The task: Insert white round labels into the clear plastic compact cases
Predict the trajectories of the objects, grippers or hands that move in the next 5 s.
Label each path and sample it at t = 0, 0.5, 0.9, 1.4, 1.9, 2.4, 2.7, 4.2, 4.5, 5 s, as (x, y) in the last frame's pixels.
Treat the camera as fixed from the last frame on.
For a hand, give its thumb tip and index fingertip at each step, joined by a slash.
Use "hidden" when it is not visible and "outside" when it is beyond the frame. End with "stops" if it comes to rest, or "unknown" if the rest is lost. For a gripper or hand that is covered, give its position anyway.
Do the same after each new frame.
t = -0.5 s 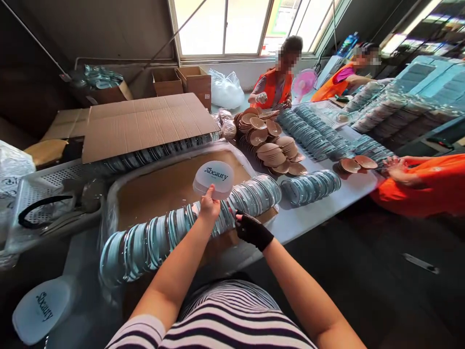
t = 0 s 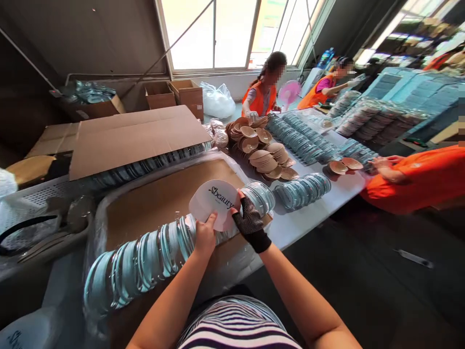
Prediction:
stack of white round labels: (212, 206) (189, 188) (189, 192) (191, 194) (192, 195) (178, 207) (176, 205) (167, 219) (154, 208) (155, 208)
white round label: (219, 202) (243, 231) (218, 226) hidden hidden hidden hidden hidden hidden hidden
white round label: hidden hidden hidden hidden hidden (221, 194) (221, 261) hidden hidden hidden
white round label: hidden hidden hidden hidden hidden hidden hidden (180, 213) (200, 268) (189, 242)
left hand: (215, 211)/(210, 204) (190, 197)/(183, 191) (190, 199)/(184, 192) (192, 199)/(187, 193) (195, 201)/(190, 197) (178, 213)/(174, 208) (172, 209)/(169, 202) (175, 224)/(176, 220) (152, 213)/(150, 207) (155, 214)/(151, 208)
right hand: (234, 208)/(237, 192) (256, 235)/(253, 232) (225, 237)/(227, 233) (220, 234)/(220, 235) (219, 200)/(217, 198) (223, 210)/(225, 206) (229, 270)/(230, 261) (186, 225)/(191, 214) (205, 272)/(209, 269) (193, 251)/(199, 251)

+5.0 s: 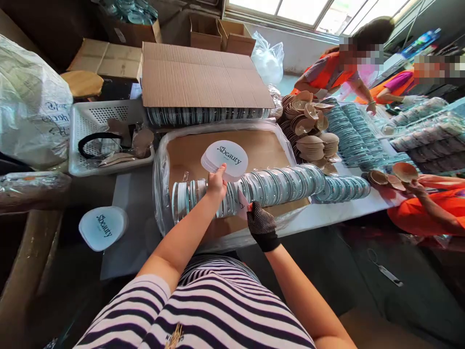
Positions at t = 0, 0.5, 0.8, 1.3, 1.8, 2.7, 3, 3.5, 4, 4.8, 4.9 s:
stack of white round labels: (225, 160) (224, 162) (230, 164) (212, 165) (207, 164) (205, 166) (208, 175) (190, 164) (187, 163) stops
white round label: hidden hidden hidden (263, 208) (229, 210) hidden hidden hidden hidden hidden hidden
white round label: hidden hidden hidden hidden hidden hidden (216, 170) (221, 231) (213, 206) hidden hidden
left hand: (224, 165)/(220, 158) (226, 166)/(222, 161) (231, 169)/(225, 163) (213, 169)/(208, 164) (206, 168)/(201, 160) (209, 169)/(204, 163) (215, 179)/(211, 174) (190, 168)/(183, 161) (188, 168)/(183, 162) (183, 169)/(179, 162) (183, 169)/(178, 162)
right hand: (249, 206)/(249, 208) (240, 205)/(230, 207) (257, 178)/(258, 168) (263, 217)/(267, 214) (235, 212)/(236, 213) (226, 209)/(221, 210) (227, 178)/(232, 162) (231, 234)/(231, 227) (216, 221)/(219, 214) (208, 213)/(202, 214) (209, 211)/(201, 213)

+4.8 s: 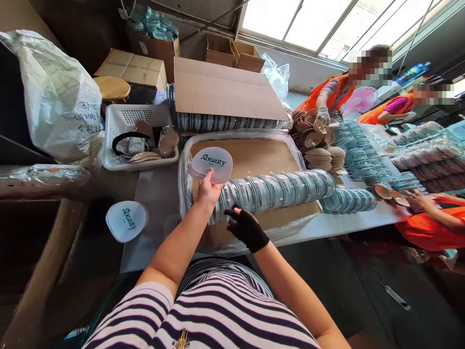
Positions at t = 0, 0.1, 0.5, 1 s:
stack of white round labels: (211, 165) (212, 165) (225, 173) (187, 174)
left hand: (212, 169)/(207, 163) (212, 169)/(207, 162) (230, 177)/(226, 175) (187, 186)/(187, 181)
right hand: (233, 212)/(226, 212) (235, 209)/(226, 210) (247, 182)/(254, 164) unknown

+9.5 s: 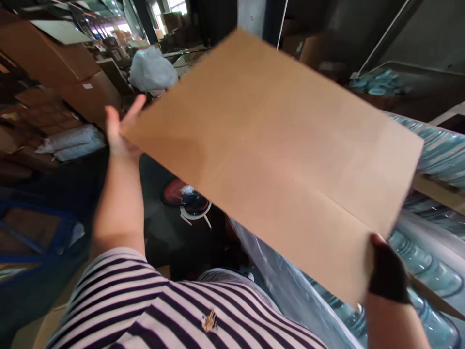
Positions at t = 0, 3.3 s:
left hand: (129, 113)/(159, 106) (267, 185)/(273, 179)
right hand: (352, 222)/(349, 222) (282, 221)/(280, 218)

